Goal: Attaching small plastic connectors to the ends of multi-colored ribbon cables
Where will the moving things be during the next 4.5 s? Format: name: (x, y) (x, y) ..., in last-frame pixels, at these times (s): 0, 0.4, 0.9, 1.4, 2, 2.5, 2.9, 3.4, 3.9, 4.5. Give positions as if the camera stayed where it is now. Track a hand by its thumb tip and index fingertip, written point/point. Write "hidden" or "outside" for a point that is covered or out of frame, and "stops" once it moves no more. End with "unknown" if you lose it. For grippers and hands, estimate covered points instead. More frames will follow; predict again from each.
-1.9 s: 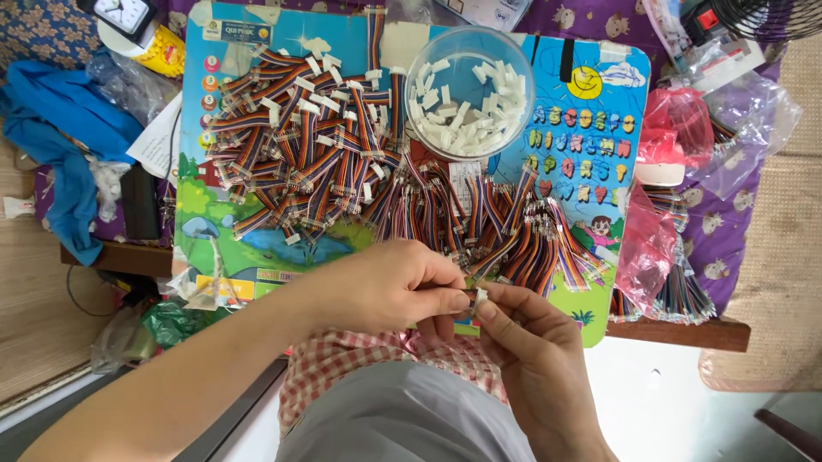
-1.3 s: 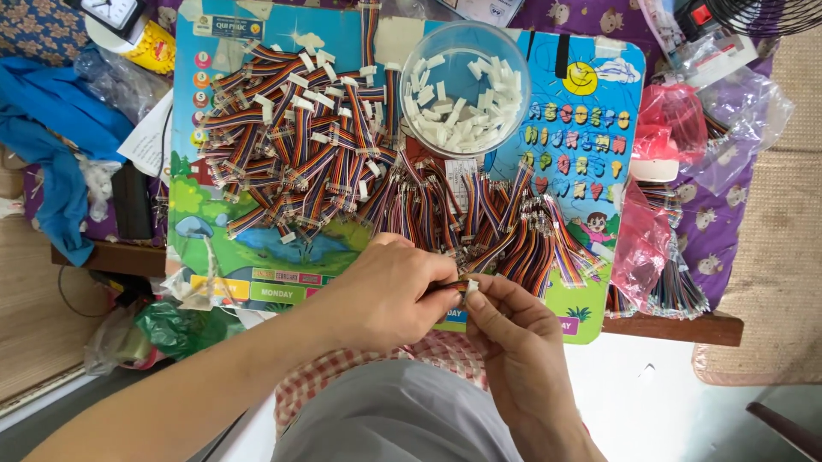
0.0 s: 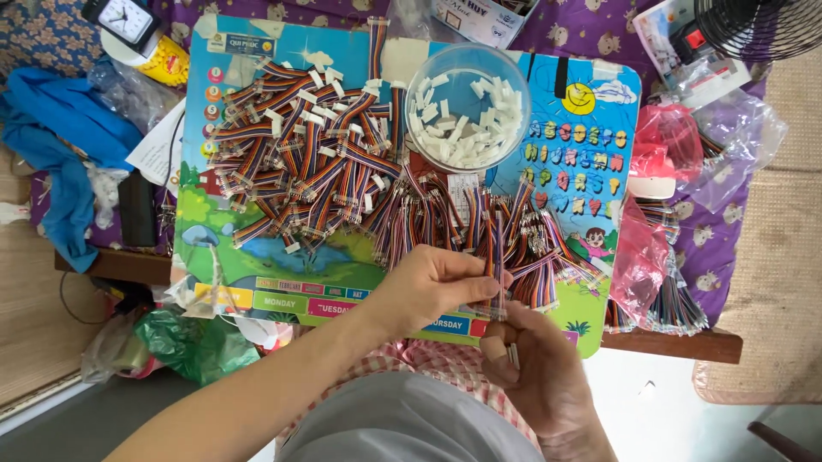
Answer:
multi-colored ribbon cable: (495, 266) (477, 283) (471, 342) (452, 315) (461, 341) (461, 353) (464, 355) (462, 356) (436, 343) (437, 344)
small white plastic connector: hidden hidden hidden (511, 308) (494, 321) (478, 337) (488, 334) (485, 336) (494, 338) (492, 347)
left hand: (500, 289)/(493, 303) (499, 271)/(517, 278) (506, 336)/(521, 341) (492, 303)/(494, 320) (486, 345)/(487, 365) (482, 362)/(477, 381) (482, 363)/(482, 381) (485, 366)/(483, 384) (478, 350)/(463, 367) (475, 352)/(459, 364)
right hand: (519, 309)/(495, 314) (476, 330)/(479, 364) (527, 298)/(549, 352) (523, 309)/(502, 263) (500, 332)/(491, 302) (504, 335)/(490, 331) (492, 345)/(479, 329) (491, 355)/(469, 326) (504, 350)/(493, 331) (502, 356)/(494, 339)

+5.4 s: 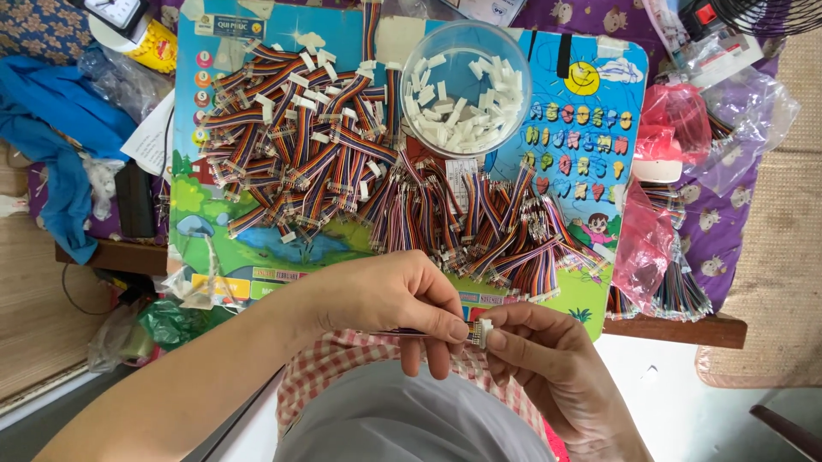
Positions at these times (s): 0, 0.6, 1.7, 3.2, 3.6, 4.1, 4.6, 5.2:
multi-colored ribbon cable: (426, 332) (459, 319) (469, 310) (452, 334) (452, 331) (458, 324) (451, 303) hidden
small white plastic connector: (484, 331) (483, 316) (487, 307) (476, 331) (473, 327) (475, 319) (470, 304) hidden
left hand: (467, 340)/(452, 356) (473, 331)/(443, 349) (477, 309)/(473, 300) (469, 323)/(450, 336) (463, 323)/(447, 328) (469, 311)/(454, 321) (455, 307)/(439, 318) (320, 151)/(318, 124)
right hand: (491, 341)/(485, 324) (483, 327)/(482, 315) (492, 320)/(486, 306) (477, 341)/(475, 320) (475, 340)/(472, 319) (476, 328)/(476, 319) (471, 316)/(468, 305) (491, 145)/(483, 132)

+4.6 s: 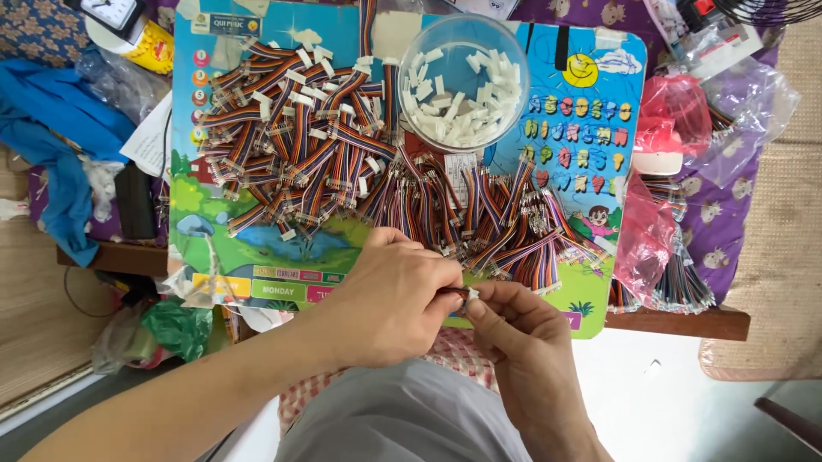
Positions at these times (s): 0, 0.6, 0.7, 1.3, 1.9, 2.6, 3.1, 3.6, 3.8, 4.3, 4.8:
pile of ribbon cables with white connectors: (297, 136) (297, 136) (297, 136) (297, 136) (302, 136) (302, 153) (286, 139) (276, 140) stops
handful of white plastic connectors: hidden hidden hidden hidden hidden (461, 90) (474, 147) (545, 280) (584, 339) (592, 393) hidden
pile of bare ribbon cables: (473, 218) (473, 218) (473, 218) (473, 218) (473, 218) (473, 218) (473, 218) (473, 218) (469, 229) (492, 230) (497, 230)
left hand: (456, 298)/(440, 309) (318, 144)/(315, 118) (318, 158)/(312, 133) (340, 212)/(345, 198) (344, 49)/(351, 37) (330, 67)/(313, 76) (322, 186)/(340, 116) (358, 233)/(376, 182) (397, 270)/(390, 204) (443, 269)/(434, 208) (435, 266)/(438, 217)
right hand: (472, 307)/(469, 296) (489, 135)/(482, 122) (478, 99)/(475, 87) (437, 105)/(450, 118) (460, 27)/(463, 72) (482, 60)/(462, 52) (492, 113)/(478, 104) (569, 233)/(559, 233) (615, 294)/(604, 308) (619, 340)/(598, 331) (601, 269)/(596, 275)

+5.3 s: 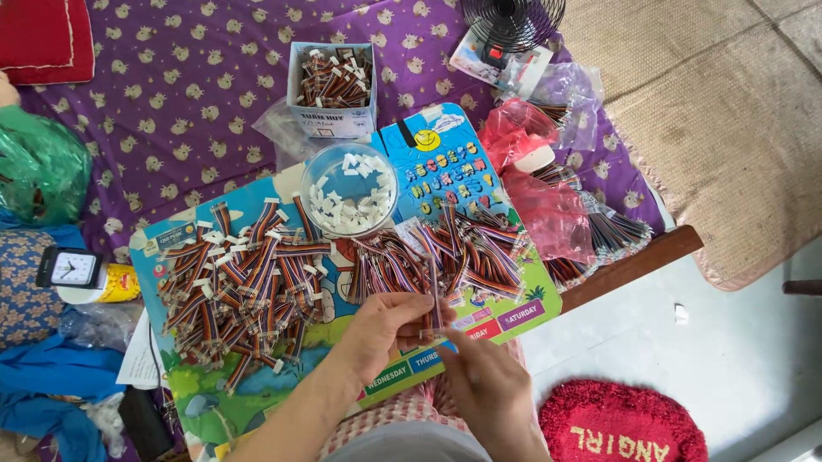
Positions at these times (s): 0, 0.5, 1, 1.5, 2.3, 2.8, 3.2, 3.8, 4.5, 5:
handful of white plastic connectors: hidden hidden hidden hidden hidden (473, 371) (461, 409) (469, 407) (475, 410) (477, 408)
multi-colored ribbon cable: (435, 298) (437, 303) (421, 313) (407, 374) (409, 384) (395, 377) (391, 415) (375, 404) (362, 424) (364, 420)
small white plastic connector: hidden hidden hidden hidden hidden (440, 347) (424, 369) (424, 383) (428, 402) (429, 397)
left hand: (433, 299)/(450, 311) (450, 334)/(466, 327) (427, 294)/(445, 291) (437, 343)/(433, 372) (435, 351)/(446, 360) (417, 357)/(431, 367) (418, 410)/(419, 429) (405, 407)/(408, 421) (402, 426)/(399, 440) (407, 423)/(402, 435)
right hand: (447, 355)/(451, 335) (445, 340)/(448, 367) (435, 353)/(438, 385) (434, 321)/(424, 328) (433, 328)/(425, 338) (464, 338)/(422, 321) (430, 368)/(430, 380) (424, 393)/(411, 400) (434, 406)/(422, 394) (438, 402)/(428, 388)

